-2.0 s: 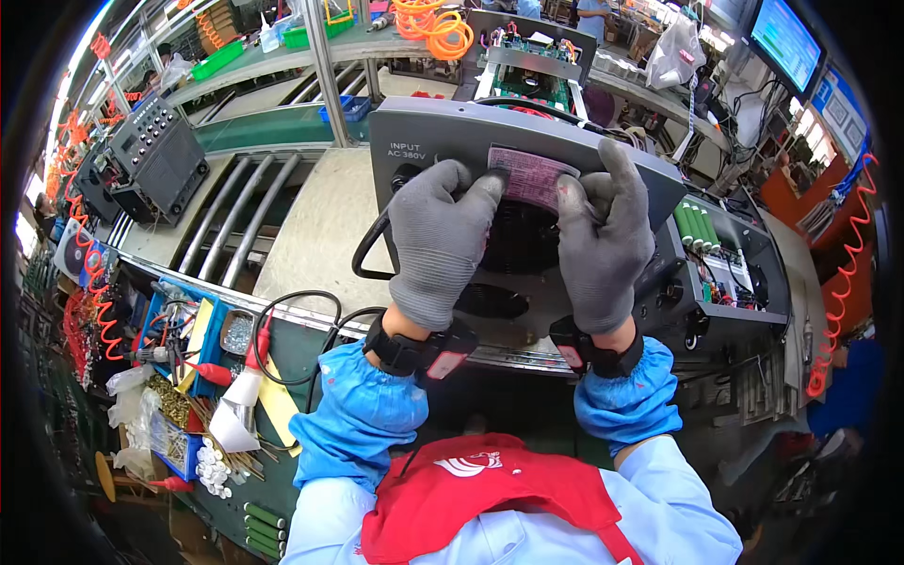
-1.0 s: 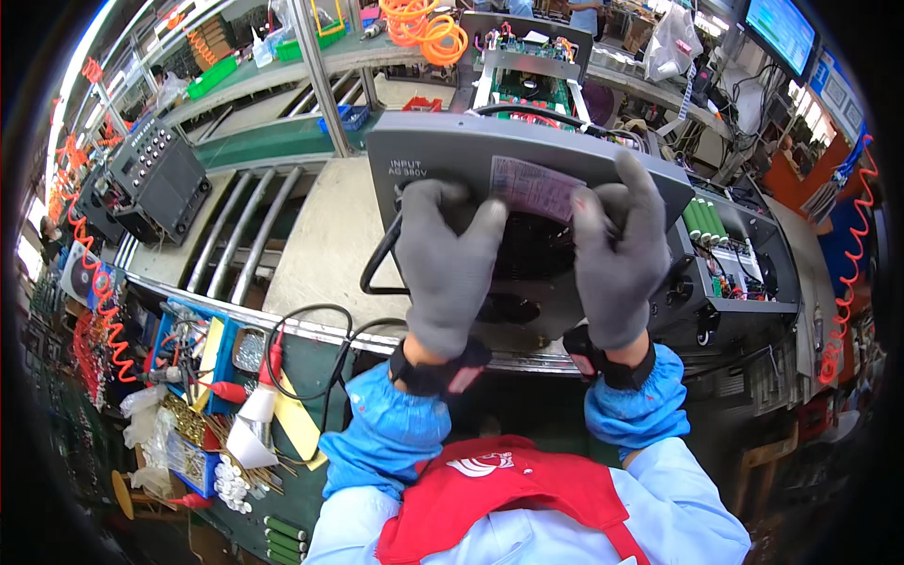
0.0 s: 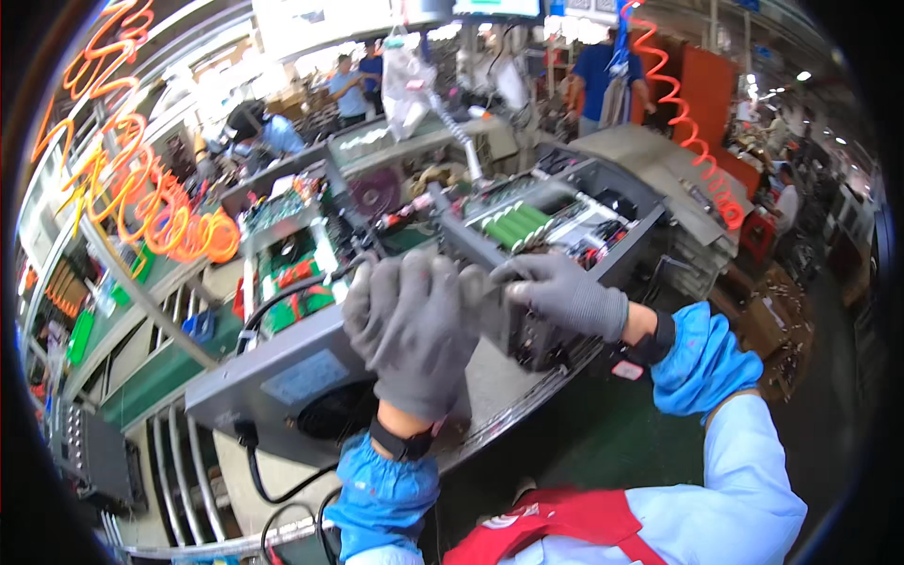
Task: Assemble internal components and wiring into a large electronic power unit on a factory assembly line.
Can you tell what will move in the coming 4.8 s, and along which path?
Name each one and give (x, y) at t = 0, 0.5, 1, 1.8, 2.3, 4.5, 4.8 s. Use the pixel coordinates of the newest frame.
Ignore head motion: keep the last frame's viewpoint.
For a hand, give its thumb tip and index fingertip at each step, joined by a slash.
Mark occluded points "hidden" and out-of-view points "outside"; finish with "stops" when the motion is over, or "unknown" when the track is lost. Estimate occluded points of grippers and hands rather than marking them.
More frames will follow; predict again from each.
metal tweezers: hidden (528, 135) (465, 143) (470, 161) (477, 161) (534, 190) (534, 188)
left hand: (465, 274)/(444, 271) (422, 289)/(404, 288) (496, 173)/(465, 161) (460, 163)/(458, 165) (465, 165)/(463, 161) (488, 181)/(476, 180) (522, 195)/(506, 194)
right hand: (512, 294)/(499, 281) (529, 157)/(524, 158) (462, 161)/(462, 163) (466, 164)/(463, 168) (486, 162)/(476, 168) (538, 177)/(539, 177) (541, 176)/(541, 175)

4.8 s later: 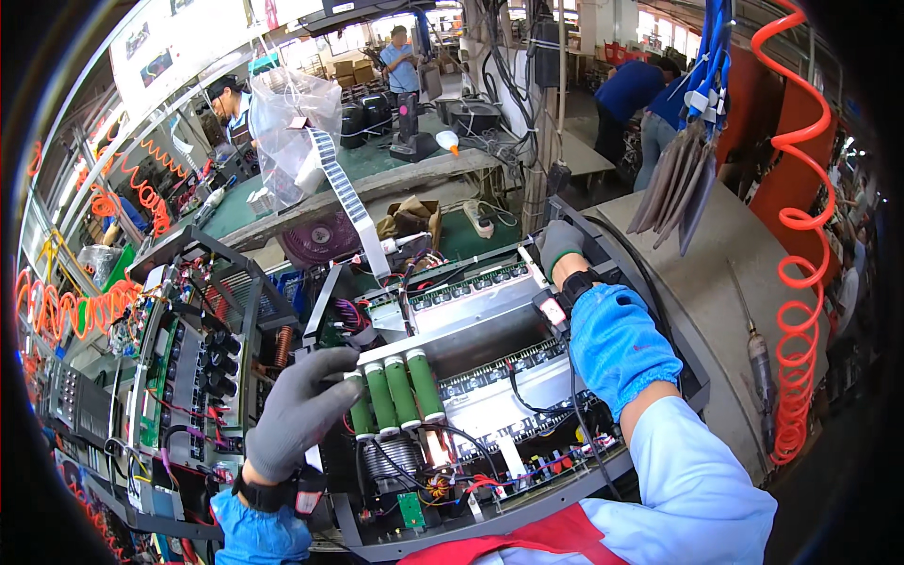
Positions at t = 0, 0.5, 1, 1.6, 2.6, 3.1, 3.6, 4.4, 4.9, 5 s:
large gray open-frame power unit: (191, 388) (191, 388) (191, 388) (191, 388) (191, 388) (191, 388) (191, 388) (223, 453) (243, 427) (246, 414)
metal tweezers: (530, 261) (510, 211) (341, 477) (190, 529) (196, 515) (191, 554) outside hidden hidden hidden
small white barcode sticker: hidden (498, 198) (331, 344) (156, 525) (148, 524) (148, 525) hidden hidden hidden hidden
left hand: (353, 391)/(355, 362) (100, 463)/(90, 448) (109, 469)/(99, 457) (111, 491)/(111, 475) (155, 523)/(120, 484) outside/(169, 548) outside (149, 496)/(145, 477) (166, 529)/(181, 509) (149, 501)/(162, 485)
right hand: (544, 245)/(548, 242) (516, 225)/(512, 228) (358, 501)/(345, 472) (207, 547)/(189, 526) (213, 534)/(196, 516) outside/(191, 555) (190, 559)/(173, 542) (138, 522)/(124, 513) (173, 508)/(168, 474) (174, 513)/(166, 477)

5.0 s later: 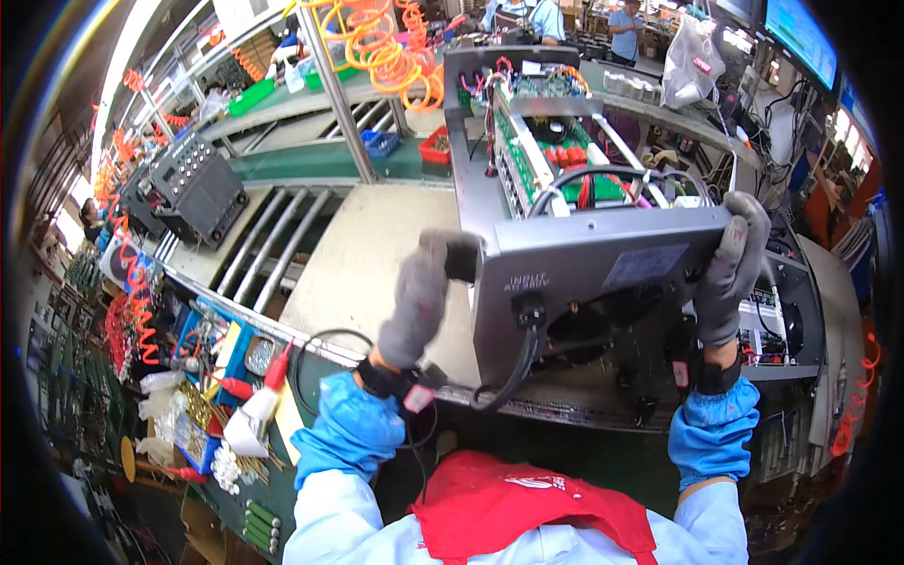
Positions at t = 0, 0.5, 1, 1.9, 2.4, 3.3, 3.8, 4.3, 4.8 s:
large gray open-frame power unit: (586, 226) (583, 229) (574, 234) (560, 201) (521, 215) stops
metal tweezers: hidden hidden hidden hidden hidden (259, 447) (293, 445) (333, 441) (377, 433)
red squeeze bottle with long nozzle: (277, 369) hidden hidden hidden hidden (295, 351) (294, 361) (413, 309) (487, 186)
black power cable: (346, 335) (346, 335) (346, 335) (346, 335) (747, 377) (722, 350) (703, 332) stops
left hand: (455, 240)/(482, 233) (476, 86)/(456, 67) (451, 76)/(453, 66) (337, 126)/(325, 109) (332, 236)/(326, 224) (288, 451)/(293, 445) (259, 433)/(265, 425) (318, 409)/(327, 401) (360, 428)/(369, 421)
right hand: (745, 228)/(739, 198) (714, 319)/(729, 285) (573, 365)/(611, 368) (737, 272)/(730, 265) (708, 435)/(707, 435) (291, 354)/(302, 362) (281, 364)/(289, 369) (409, 346)/(443, 305) (488, 225)/(517, 176)

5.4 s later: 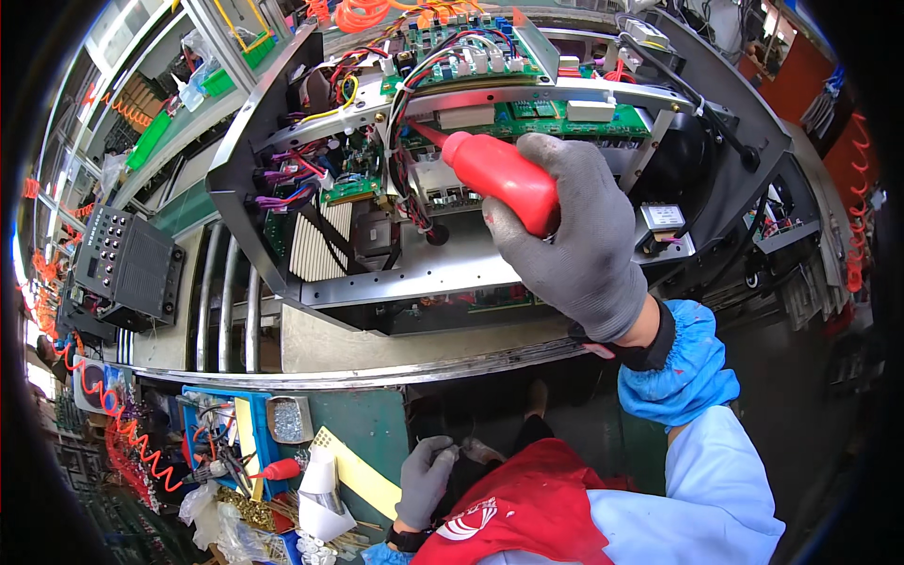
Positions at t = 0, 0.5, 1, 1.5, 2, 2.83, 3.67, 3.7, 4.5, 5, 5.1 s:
metal tweezers: (462, 446) (461, 447) (452, 451) (446, 461) (443, 466) hidden hidden hidden hidden hidden hidden
red squeeze bottle with long nozzle: (497, 174) (501, 177) (471, 186) (462, 202) (470, 237) (331, 276) (294, 272) (292, 272) (295, 257) (311, 247) (321, 238)
left hand: (449, 454)/(449, 443) (450, 453)/(451, 443) (439, 460)/(440, 448) (429, 467)/(432, 455) (433, 478)/(434, 466) (422, 478)/(426, 467) (397, 483)/(403, 474) (397, 483)/(402, 474) (401, 480)/(404, 471) (393, 483)/(396, 473) (389, 484)/(393, 473)
right hand: (501, 207)/(526, 144) (507, 205)/(527, 149) (486, 216)/(495, 162) (479, 223)/(471, 172) (477, 252)/(490, 216) (362, 286)/(316, 262) (315, 281)/(278, 258) (314, 282)/(276, 258) (317, 266)/(282, 238) (334, 257)/(291, 214) (348, 253)/(298, 196)

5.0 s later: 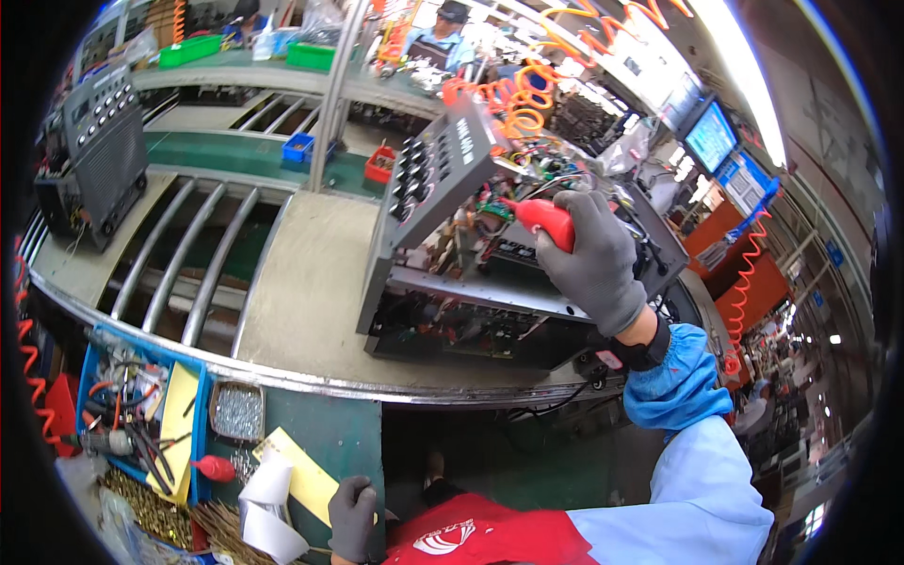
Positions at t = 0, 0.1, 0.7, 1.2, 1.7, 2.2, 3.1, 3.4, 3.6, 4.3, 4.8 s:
red squeeze bottle with long nozzle: (547, 220) (575, 218) (589, 190) (585, 169) (575, 144) (563, 136) (628, 231) stops
left hand: (372, 494)/(371, 485) (370, 493)/(368, 484) (378, 484)/(375, 476) (373, 483)/(372, 474) (364, 483)/(361, 473) (360, 484)/(358, 475) (380, 482)/(377, 475) (394, 481)/(392, 474) stops
right hand: (552, 231)/(565, 202) (576, 229)/(596, 200) (591, 202)/(606, 179) (587, 174)/(601, 153) (577, 150)/(590, 135) (566, 142)/(576, 128) (627, 241)/(648, 223) (615, 240)/(639, 222) (617, 241)/(639, 225) stops

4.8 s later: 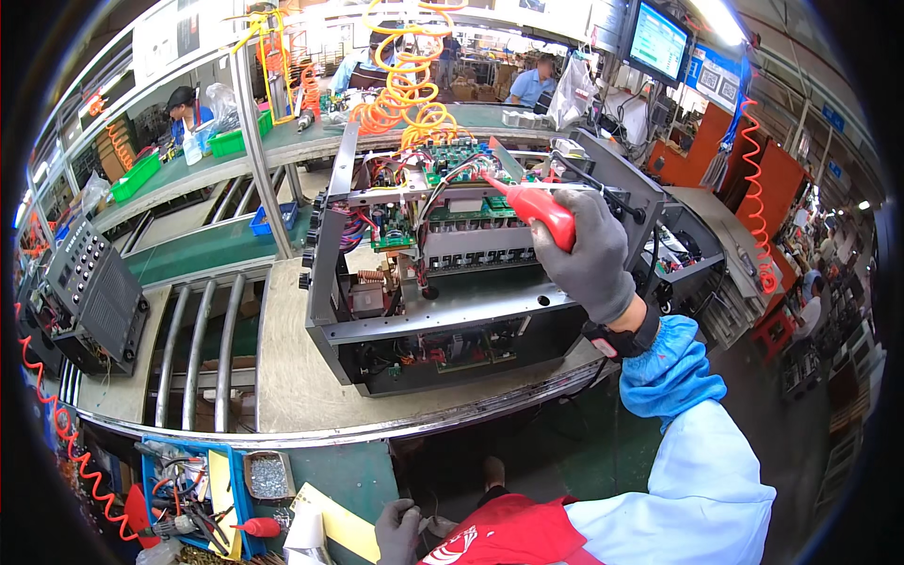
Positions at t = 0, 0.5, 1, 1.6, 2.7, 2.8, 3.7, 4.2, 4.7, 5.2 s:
red squeeze bottle with long nozzle: (541, 212) (546, 216) (548, 216) (552, 215) (520, 281) (480, 317) (443, 305) (438, 305) (456, 370) (431, 369)
right hand: (545, 225)/(560, 197) (546, 228)/(563, 201) (551, 228)/(568, 203) (552, 229)/(570, 203) (527, 294)/(543, 260) (490, 326)/(495, 296) (450, 315)/(448, 291) (449, 318)/(441, 293) (462, 381)/(470, 350) (433, 376)/(438, 353)

